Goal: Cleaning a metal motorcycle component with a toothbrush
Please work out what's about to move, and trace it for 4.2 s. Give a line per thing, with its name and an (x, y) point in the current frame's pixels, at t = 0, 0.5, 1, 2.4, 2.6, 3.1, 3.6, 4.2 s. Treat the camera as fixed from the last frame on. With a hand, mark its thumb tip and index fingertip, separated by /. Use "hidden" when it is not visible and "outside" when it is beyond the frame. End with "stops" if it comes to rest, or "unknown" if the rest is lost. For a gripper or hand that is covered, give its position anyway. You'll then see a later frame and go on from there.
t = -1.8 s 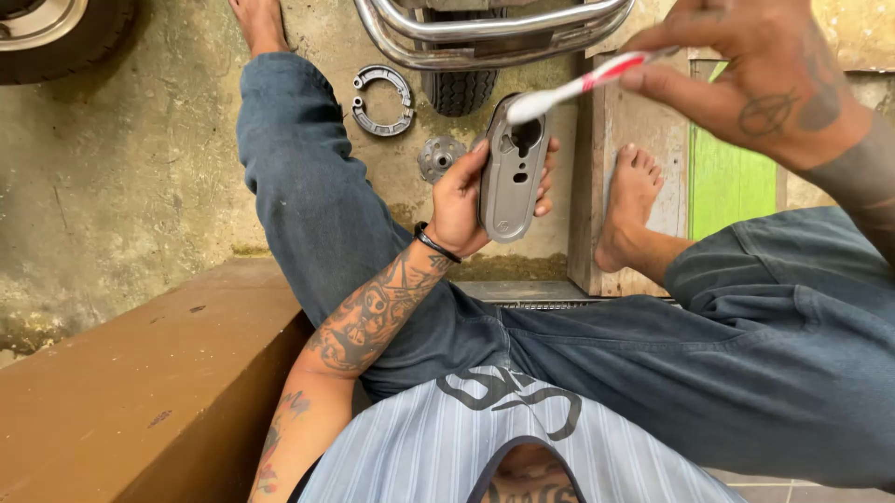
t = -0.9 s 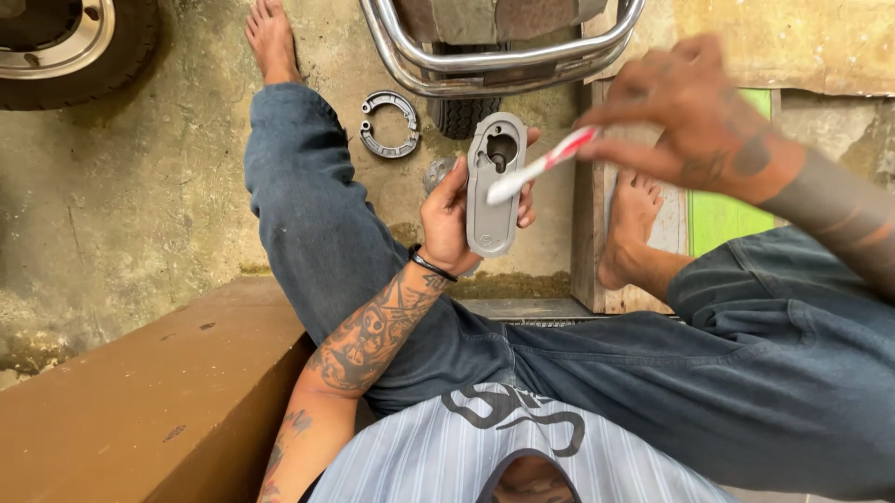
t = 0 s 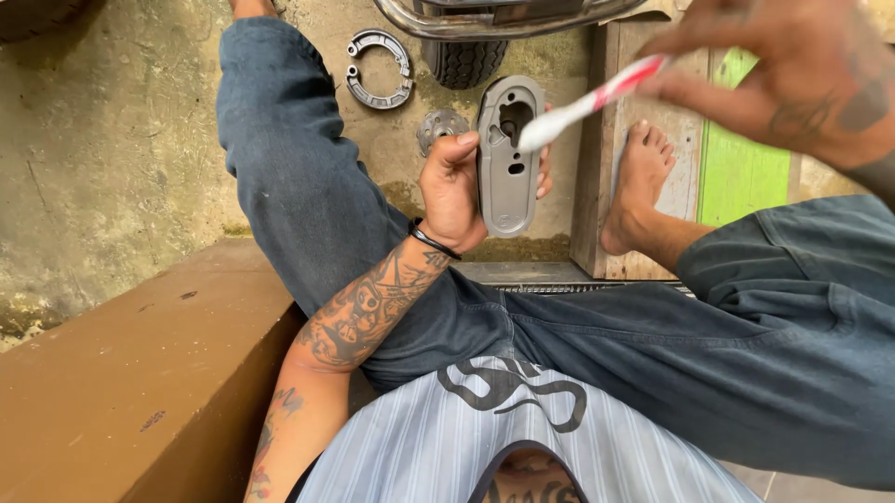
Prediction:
grey oval metal air filter: (510, 156) (534, 179) (519, 171) (522, 185) (521, 186) (522, 184) (509, 191) (434, 254)
red and white toothbrush: (598, 98) (569, 202) (587, 135) (570, 156) (567, 176) (568, 166) (539, 186) (472, 249)
left hand: (471, 138)/(549, 114) (499, 152)/(558, 138) (485, 137)/(552, 141) (490, 145)/(559, 150) (488, 145)/(548, 147) (491, 144)/(555, 152) (479, 144)/(536, 167) (385, 219)/(460, 210)
right hand: (640, 92)/(640, 51) (603, 190)/(588, 163) (620, 127)/(616, 111) (603, 151)/(590, 117) (601, 171)/(596, 141) (598, 164)/(598, 134) (581, 179)/(591, 138) (484, 255)/(500, 198)

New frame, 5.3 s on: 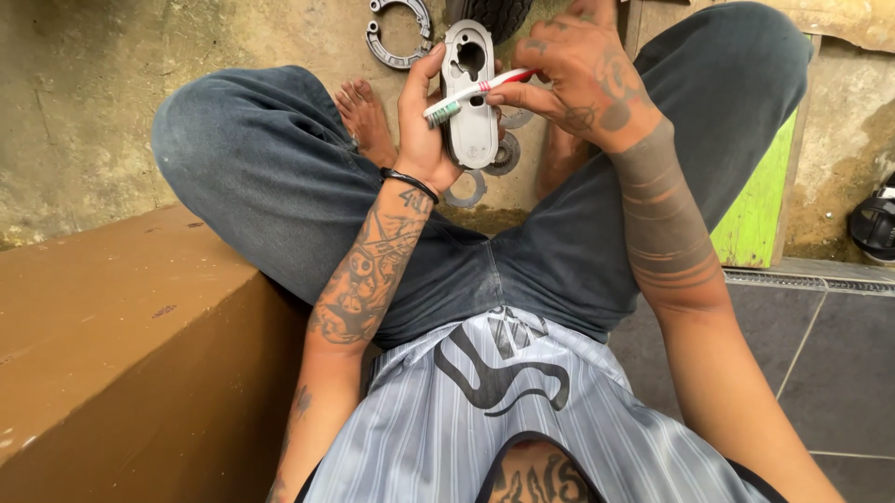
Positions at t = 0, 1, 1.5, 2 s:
red and white toothbrush: (489, 84) (541, 58) (549, 61) (548, 42)
left hand: (440, 46)/(490, 62) (453, 68)/(506, 51) (450, 58)/(492, 69) (452, 66)/(508, 74)
right hand: (488, 102)/(524, 72) (551, 62)/(540, 45) (535, 77)/(531, 55) (527, 55)/(528, 35)

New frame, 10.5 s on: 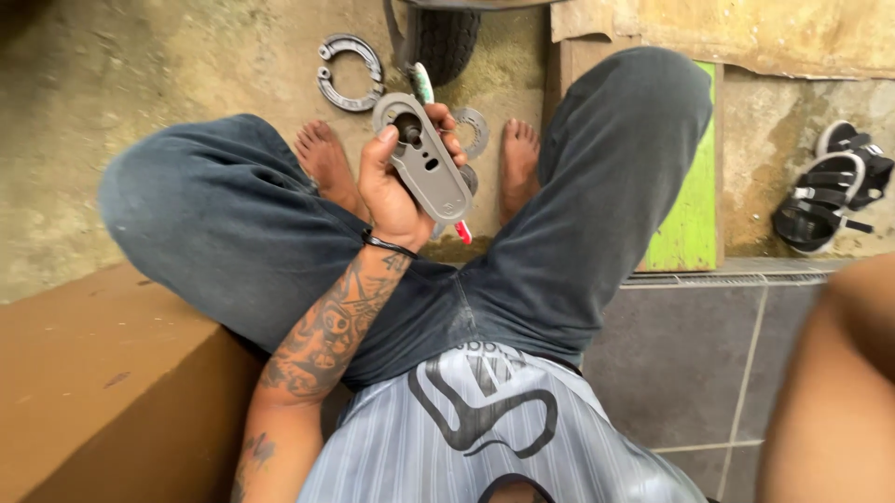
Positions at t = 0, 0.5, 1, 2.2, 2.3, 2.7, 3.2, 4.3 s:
grey oval metal air filter: (422, 159) (387, 142) (397, 144) (403, 129) (402, 128) (409, 137) (414, 141) (418, 145)
red and white toothbrush: (443, 151) (403, 127) (434, 96) (462, 106) (460, 111) (457, 144) (474, 108) (493, 100)
left hand: (389, 132)/(441, 110) (357, 121)/(399, 92) (366, 115)/(409, 117) (369, 103)/(414, 100) (364, 109)/(409, 106) (375, 112)/(419, 104) (384, 119)/(424, 120) (388, 121)/(432, 117)

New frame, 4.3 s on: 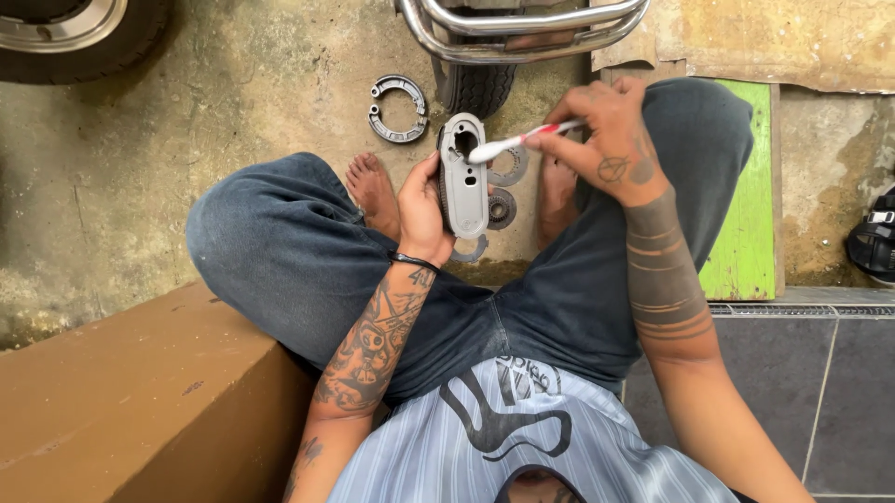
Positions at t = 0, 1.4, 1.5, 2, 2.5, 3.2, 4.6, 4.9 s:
red and white toothbrush: (534, 134) (512, 166) (503, 185) (530, 136) (505, 191) (521, 149) (531, 138) (535, 132)
left hand: (435, 155)/(476, 150) (442, 161)/(479, 152) (439, 160)/(481, 151) (439, 159)/(479, 155) (437, 163)/(475, 154) (444, 164)/(473, 161) (449, 166)/(459, 166) (449, 163)/(460, 138)
right hand: (523, 146)/(548, 133) (507, 176)/(520, 158) (499, 202)/(509, 181) (518, 145)/(543, 133) (503, 206)/(513, 190) (516, 158)/(531, 146) (520, 147)/(544, 142) (527, 138)/(551, 135)

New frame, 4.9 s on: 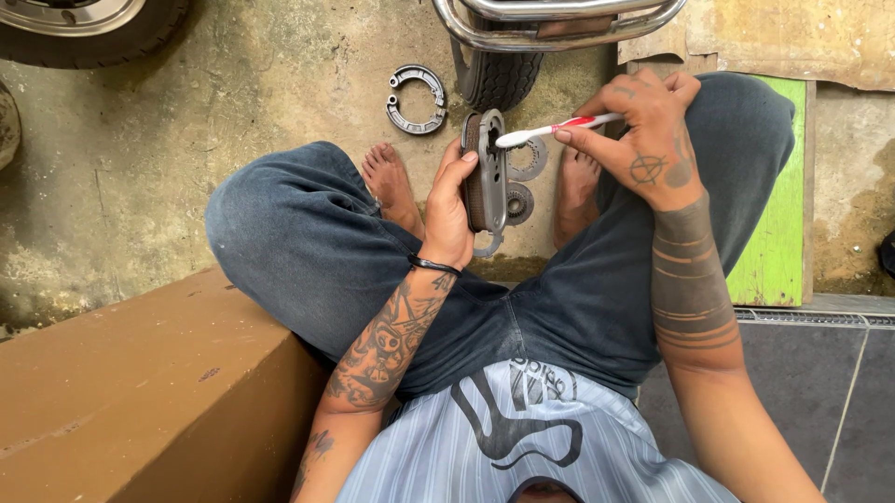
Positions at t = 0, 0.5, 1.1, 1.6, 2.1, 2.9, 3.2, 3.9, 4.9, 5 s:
red and white toothbrush: (562, 126) (562, 130) (560, 130) (555, 140) (553, 134) (523, 179) (524, 181) (531, 172) (531, 187) (553, 145)
left hand: (471, 156)/(483, 131) (472, 155)/(477, 129) (475, 156)/(489, 135) (461, 155)/(475, 147) (454, 156)/(492, 152) (461, 159)/(492, 156) (466, 160)/(493, 156) (465, 163)/(496, 156) (465, 161)/(485, 158) (464, 161)/(503, 159)
right hand: (554, 131)/(579, 129) (551, 138)/(577, 126) (550, 137)/(581, 126) (547, 149)/(572, 135) (543, 148)/(564, 128) (524, 188)/(532, 171) (522, 190)/(531, 173) (531, 183)/(538, 165) (533, 196)/(540, 182) (552, 152)/(568, 142)

